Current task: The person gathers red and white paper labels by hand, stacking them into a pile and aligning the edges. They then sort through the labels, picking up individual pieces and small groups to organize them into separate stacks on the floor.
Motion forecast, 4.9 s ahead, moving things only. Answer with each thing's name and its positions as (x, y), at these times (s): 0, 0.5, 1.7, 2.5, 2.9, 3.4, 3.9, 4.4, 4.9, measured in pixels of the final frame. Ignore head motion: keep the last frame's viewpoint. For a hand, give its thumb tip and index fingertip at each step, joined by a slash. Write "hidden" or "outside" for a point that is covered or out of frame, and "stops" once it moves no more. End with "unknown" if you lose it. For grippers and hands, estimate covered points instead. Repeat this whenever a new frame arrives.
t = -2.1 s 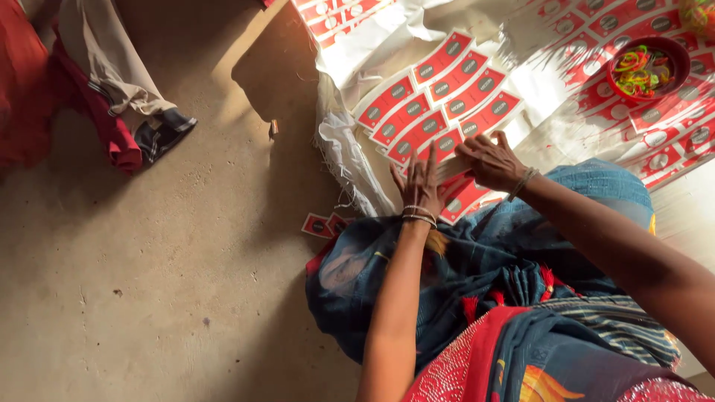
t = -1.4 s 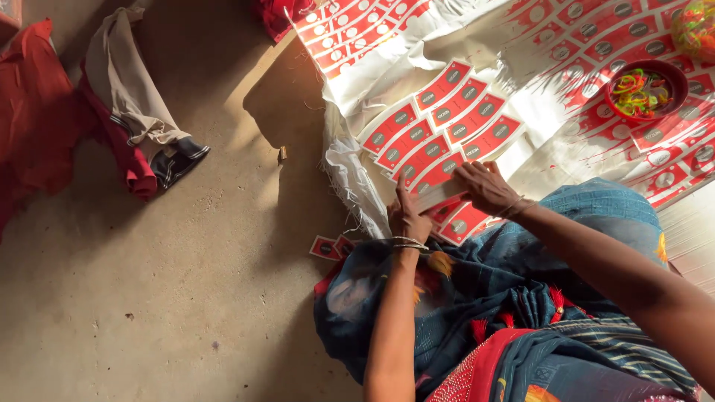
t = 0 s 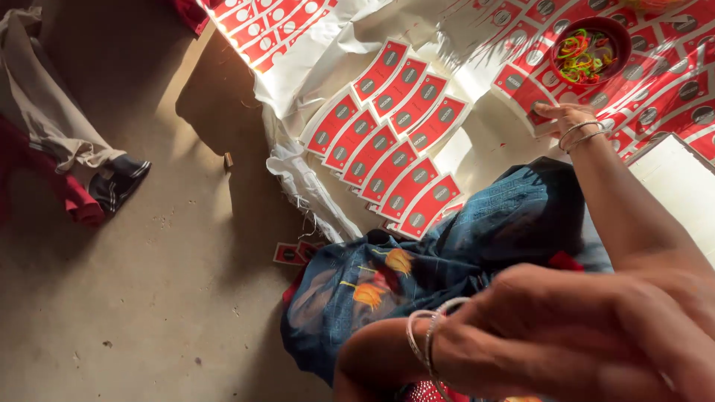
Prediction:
stack of red and white labels: (527, 98) (546, 82) stops
stack of red and white labels: hidden hidden hidden (472, 193) (471, 186) (465, 201) (470, 217) (450, 177) (440, 189)
layered sheets of joined red labels: (402, 140) (402, 154) (412, 144) (388, 127) (394, 110) (395, 119) (402, 117) (397, 119) (391, 121)
left hand: (402, 205)/(410, 159) (308, 300)/(312, 240) (371, 181)/(357, 172) (464, 123)/(446, 148) (462, 107)/(452, 134) (473, 123)/(456, 145) (478, 118)/(460, 138) (436, 122)/(429, 125) (441, 125)/(425, 140)
right hand: (537, 104)/(548, 112) (447, 161)/(466, 155) (449, 190)/(451, 179) (465, 182)/(463, 170) (462, 182)/(468, 162) (464, 194)/(474, 180) (480, 211)/(476, 201) (454, 163)/(462, 134) (444, 178)/(451, 156)

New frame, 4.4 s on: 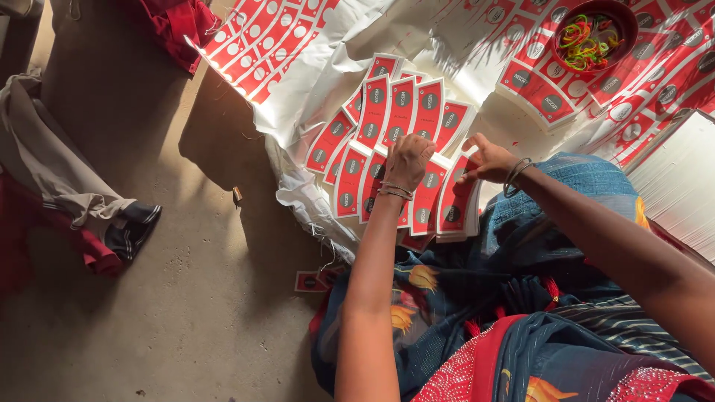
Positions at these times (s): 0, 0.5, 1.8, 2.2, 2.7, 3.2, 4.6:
stack of red and white labels: (458, 194) (448, 209) (420, 255) (382, 227) (377, 224) (370, 226) (538, 90)
layered sheets of joined red labels: (397, 151) (391, 154) (383, 157) stops
left hand: (436, 145)/(430, 148) (441, 147)/(427, 163) (429, 246)/(409, 217) (347, 238)/(340, 205) (400, 207)/(366, 186) (397, 214)/(349, 192) (343, 196)/(330, 180)
right hand: (460, 180)/(464, 150) (451, 198)/(455, 175) (436, 233)/(414, 219) (421, 204)/(401, 179) (411, 208)/(402, 185) (412, 198)/(404, 178) (583, 75)/(582, 64)

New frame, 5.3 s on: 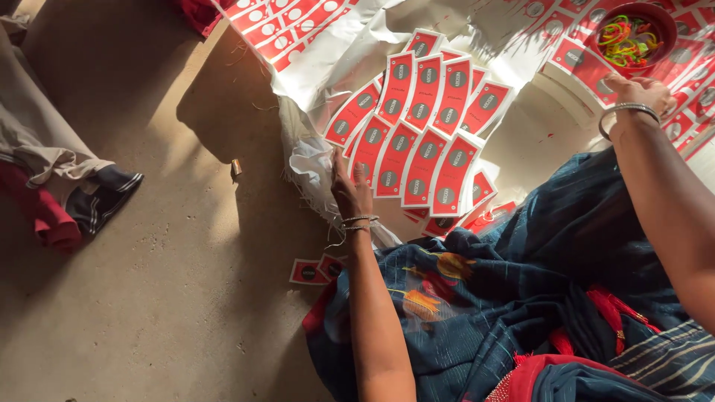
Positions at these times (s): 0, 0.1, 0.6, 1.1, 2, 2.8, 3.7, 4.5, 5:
stack of red and white labels: hidden hidden hidden hidden (483, 215) (449, 192) (451, 209) (430, 202) (424, 202)
layered sheets of joined red labels: (420, 130) (420, 130) (416, 132) (441, 146) (431, 159) (426, 152) (428, 158) (441, 144) (435, 141)
left hand: (358, 162)/(335, 146) (356, 163)/(334, 148) (370, 162)/(342, 153) (390, 187)/(375, 184) (460, 160)/(445, 165) (399, 163)/(397, 141) (424, 173)/(419, 168) (374, 175)/(358, 168) (389, 191)/(370, 187)
right hand: (607, 77)/(624, 82) (592, 97)/(613, 90) (466, 150)/(477, 143) (492, 156)/(482, 148) (475, 194)/(481, 181) (450, 180)/(450, 163) (452, 200)/(446, 178) (424, 191)/(416, 175) (423, 195)/(414, 168)

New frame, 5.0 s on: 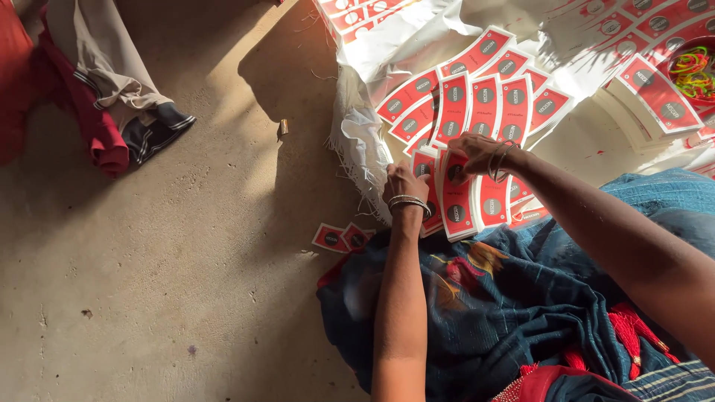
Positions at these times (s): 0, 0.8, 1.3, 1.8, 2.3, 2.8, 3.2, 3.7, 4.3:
stack of red and white labels: (456, 194) (533, 385) outside (677, 381) (503, 197) (475, 208) (480, 200) (475, 185) (471, 190)
layered sheets of joined red labels: (480, 136) (475, 154) stops
left hand: (427, 176)/(409, 168) (482, 285)/(500, 294) (466, 285)/(479, 281) (565, 324)/(528, 266) (461, 217)/(445, 166) (461, 210)/(421, 163) (474, 202)/(408, 151) (464, 211)/(436, 148) (460, 210)/(428, 150)
right hand: (457, 187)/(453, 160) (552, 309)/(513, 266) outside/(595, 350) (558, 295)/(539, 245) (485, 203)/(484, 164) (475, 195)/(452, 172) (480, 208)/(475, 170) (480, 194)/(468, 163) (490, 197)/(474, 163)

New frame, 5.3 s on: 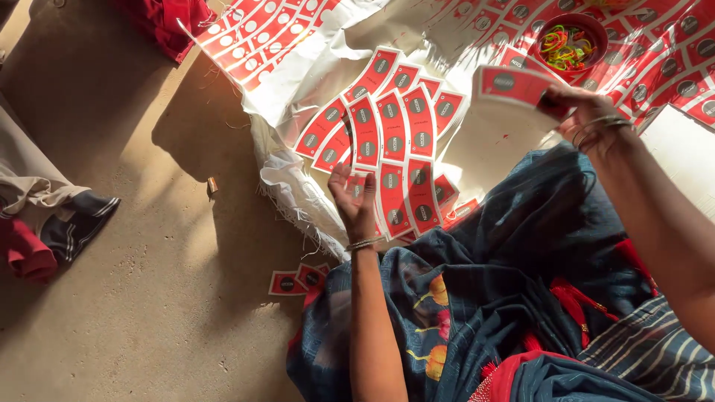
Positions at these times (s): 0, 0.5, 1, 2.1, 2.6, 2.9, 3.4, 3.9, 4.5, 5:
stack of red and white labels: (523, 90) (541, 55) (545, 61) stops
stack of red and white labels: hidden hidden hidden (382, 206) (378, 212) (408, 242) (434, 250) (429, 274) (418, 235) (419, 226)
layered sheets of joined red labels: (393, 161) (393, 161) (395, 156) (408, 171) (419, 167) stops
left hand: (372, 173)/(340, 161) (337, 192)/(326, 187) (366, 188)/(350, 190) (379, 188)/(378, 184) (369, 191)/(372, 182) (415, 221)/(428, 205) (455, 219)/(462, 218) (435, 268)/(468, 256) (374, 197)/(415, 177) (419, 201)/(430, 194)
right hand: (557, 86)/(548, 83) (564, 59)/(589, 62) (426, 193)/(440, 174) (428, 188)/(427, 172) (460, 169)/(479, 150) (454, 166)/(433, 175) (461, 151)/(457, 137) (520, 105)/(531, 68) (418, 226)/(386, 210) (442, 209)/(422, 209)

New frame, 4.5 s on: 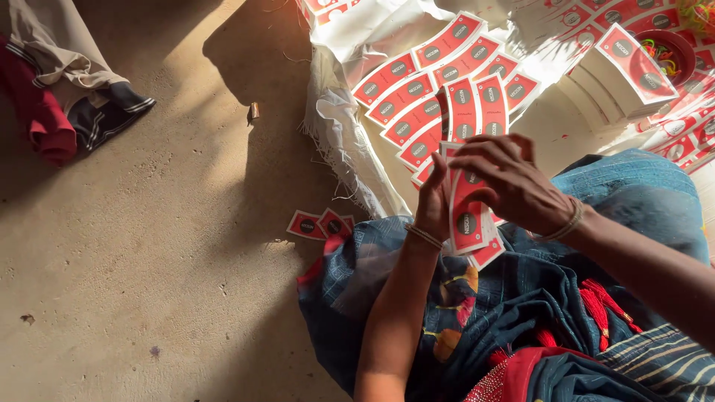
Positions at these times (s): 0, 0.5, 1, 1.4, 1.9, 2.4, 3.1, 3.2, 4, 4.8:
stack of red and white labels: (468, 201) (468, 196) (457, 187) (449, 196) (455, 197) (470, 181) (490, 161) (496, 168) (641, 58) (647, 55)
layered sheets of joined red labels: (477, 128) (477, 128) (477, 128) (477, 128) (477, 128) (477, 128) (477, 128) (477, 128) (473, 148) (476, 149)
left hand: (431, 154)/(476, 146) (472, 171)/(480, 169) (436, 154)/(430, 123) (433, 157)/(420, 133) (458, 169)/(450, 144) (448, 156)/(462, 148) (484, 167)/(489, 153) (505, 181)/(500, 166) (456, 155)/(424, 142) (451, 163)/(429, 159)
right hand: (472, 192)/(450, 166) (501, 181)/(485, 174) (537, 167)/(539, 151) (496, 198)/(468, 194) (490, 194)/(462, 200) (499, 199)/(484, 187) (513, 204)/(481, 216) (505, 207)/(478, 214) (638, 38)/(643, 28) (491, 177)/(503, 177)

